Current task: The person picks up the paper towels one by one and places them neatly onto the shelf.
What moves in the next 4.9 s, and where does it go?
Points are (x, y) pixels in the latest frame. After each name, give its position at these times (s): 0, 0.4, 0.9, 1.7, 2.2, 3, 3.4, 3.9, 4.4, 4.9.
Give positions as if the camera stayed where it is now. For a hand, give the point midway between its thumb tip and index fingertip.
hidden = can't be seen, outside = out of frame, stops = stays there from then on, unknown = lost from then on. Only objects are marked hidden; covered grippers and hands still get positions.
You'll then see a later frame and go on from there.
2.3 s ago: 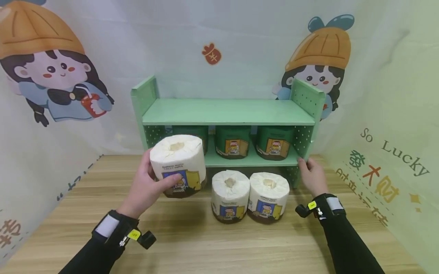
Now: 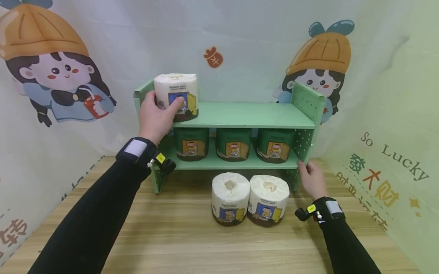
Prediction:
left hand: (170, 98) (169, 97) (170, 97) (185, 125) (202, 157) (215, 182) (217, 188) (217, 188) (219, 191) (219, 192)

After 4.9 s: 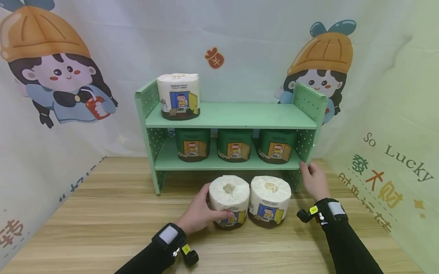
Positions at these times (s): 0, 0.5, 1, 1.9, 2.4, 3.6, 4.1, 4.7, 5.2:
white wrapped paper roll: (229, 202) (229, 202) (228, 201) (231, 195) (230, 170) (225, 113) (228, 111) (230, 103) (229, 100)
left hand: (220, 193) (220, 192) (218, 190) (221, 183) (217, 159) (215, 105) (217, 104) (218, 100) (220, 99)

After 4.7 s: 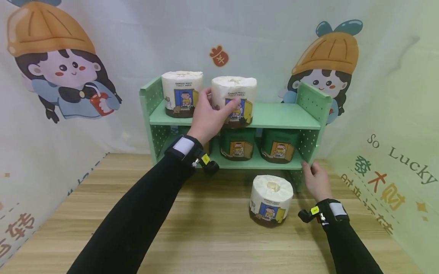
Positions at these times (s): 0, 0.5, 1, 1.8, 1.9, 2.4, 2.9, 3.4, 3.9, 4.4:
left hand: (222, 99) (224, 97) (224, 97) (217, 99) (218, 102) (234, 142) (243, 169) (250, 189) (253, 192) (254, 194)

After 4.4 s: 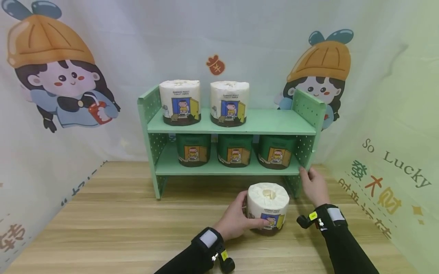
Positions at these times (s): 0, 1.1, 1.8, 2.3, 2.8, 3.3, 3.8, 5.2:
white wrapped paper roll: (268, 209) (268, 208) (274, 199) (278, 173) (286, 140) (282, 122) (280, 118) (278, 105)
left hand: (252, 200) (253, 198) (257, 189) (260, 165) (267, 133) (266, 117) (263, 114) (260, 115)

